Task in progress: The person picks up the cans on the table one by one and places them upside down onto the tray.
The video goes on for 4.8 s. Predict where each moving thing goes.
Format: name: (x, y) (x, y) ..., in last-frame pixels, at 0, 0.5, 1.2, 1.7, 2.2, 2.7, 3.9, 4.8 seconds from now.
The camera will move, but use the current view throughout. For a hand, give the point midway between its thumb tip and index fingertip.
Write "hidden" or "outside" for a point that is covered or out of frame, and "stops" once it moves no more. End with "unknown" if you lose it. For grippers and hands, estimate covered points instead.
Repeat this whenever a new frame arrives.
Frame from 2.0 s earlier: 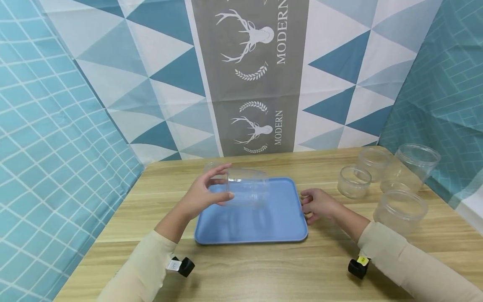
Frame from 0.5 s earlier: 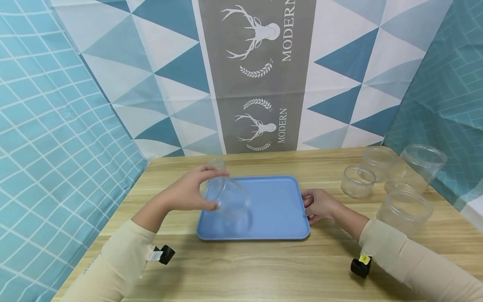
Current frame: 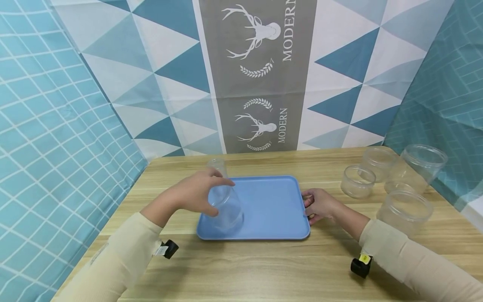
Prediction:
left hand: (220, 200) (221, 204) (219, 206) (219, 208) (226, 203) (247, 196) (271, 198) (283, 203)
right hand: (300, 208) (300, 207) (300, 207) (300, 208) (300, 209) (301, 210) (315, 199) (342, 201)

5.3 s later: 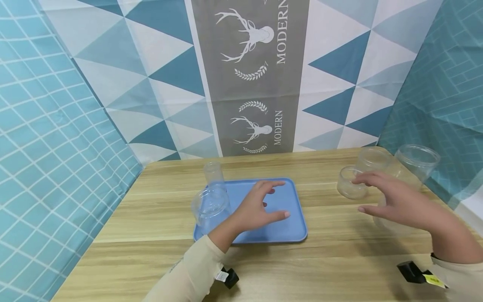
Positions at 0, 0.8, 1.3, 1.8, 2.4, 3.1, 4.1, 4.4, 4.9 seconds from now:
medium clear plastic can: (398, 214) (398, 214) (398, 214) (398, 214) (397, 212) (391, 211) (364, 200) (358, 198) (351, 197)
left hand: (285, 199) (295, 193) (301, 196) (308, 190) (310, 193) (315, 193) (295, 175) stops
right hand: (355, 198) (374, 197) (383, 201) (387, 204) (391, 211) (385, 210) (361, 202) (357, 200) (349, 198)

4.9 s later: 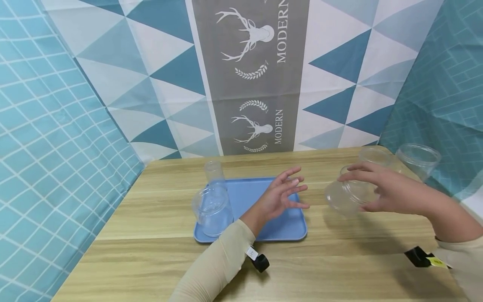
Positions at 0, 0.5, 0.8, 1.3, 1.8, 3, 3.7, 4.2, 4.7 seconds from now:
medium clear plastic can: (349, 195) (338, 193) (331, 189) (324, 186) (318, 184) (308, 175) (293, 170) (288, 171) (279, 177)
left hand: (298, 174) (302, 178) (305, 180) (305, 180) (303, 178) (289, 171) (282, 167) (284, 166) (280, 174)
right hand: (348, 197) (339, 193) (333, 190) (328, 186) (326, 183) (332, 167) (318, 181) (309, 194) (302, 197)

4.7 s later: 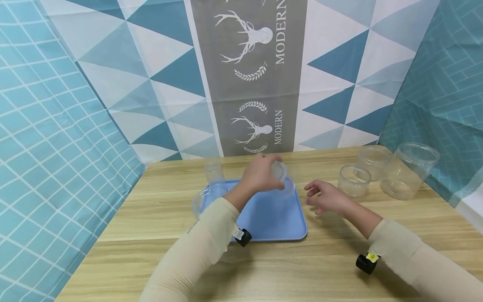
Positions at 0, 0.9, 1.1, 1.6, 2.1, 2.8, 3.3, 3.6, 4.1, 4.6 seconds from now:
medium clear plastic can: (278, 177) (261, 177) (257, 177) (250, 178) (243, 181) (241, 184) stops
left hand: (279, 174) (264, 170) (260, 170) (253, 171) (244, 174) (241, 181) (245, 179) (255, 176) (269, 175) (277, 176)
right hand: (302, 197) (298, 203) (296, 204) (297, 207) (297, 208) (296, 208) (296, 208) (296, 208) (298, 207) (306, 200)

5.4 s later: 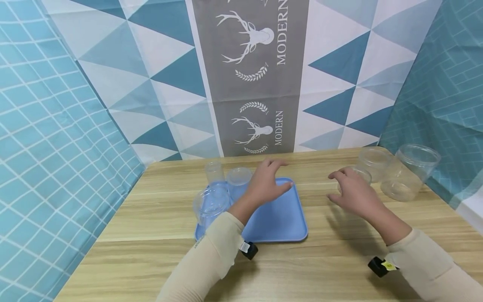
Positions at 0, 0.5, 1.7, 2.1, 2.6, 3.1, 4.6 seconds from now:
small clear plastic can: (355, 180) (355, 180) (355, 180) (354, 183) (354, 182) (353, 181) (346, 180)
left hand: (287, 174) (287, 177) (293, 182) (296, 182) (301, 181) (302, 178) (306, 173)
right hand: (327, 188) (339, 181) (345, 176) (344, 175) (344, 174) (343, 176) (339, 174)

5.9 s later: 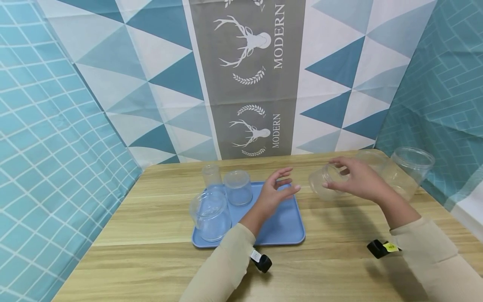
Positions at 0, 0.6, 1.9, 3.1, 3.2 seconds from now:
small clear plastic can: (326, 182) (319, 183) (300, 186) (295, 190) (293, 189)
left hand: (293, 178) (285, 178) (280, 180) stops
right hand: (324, 173) (320, 173) (304, 181) stops

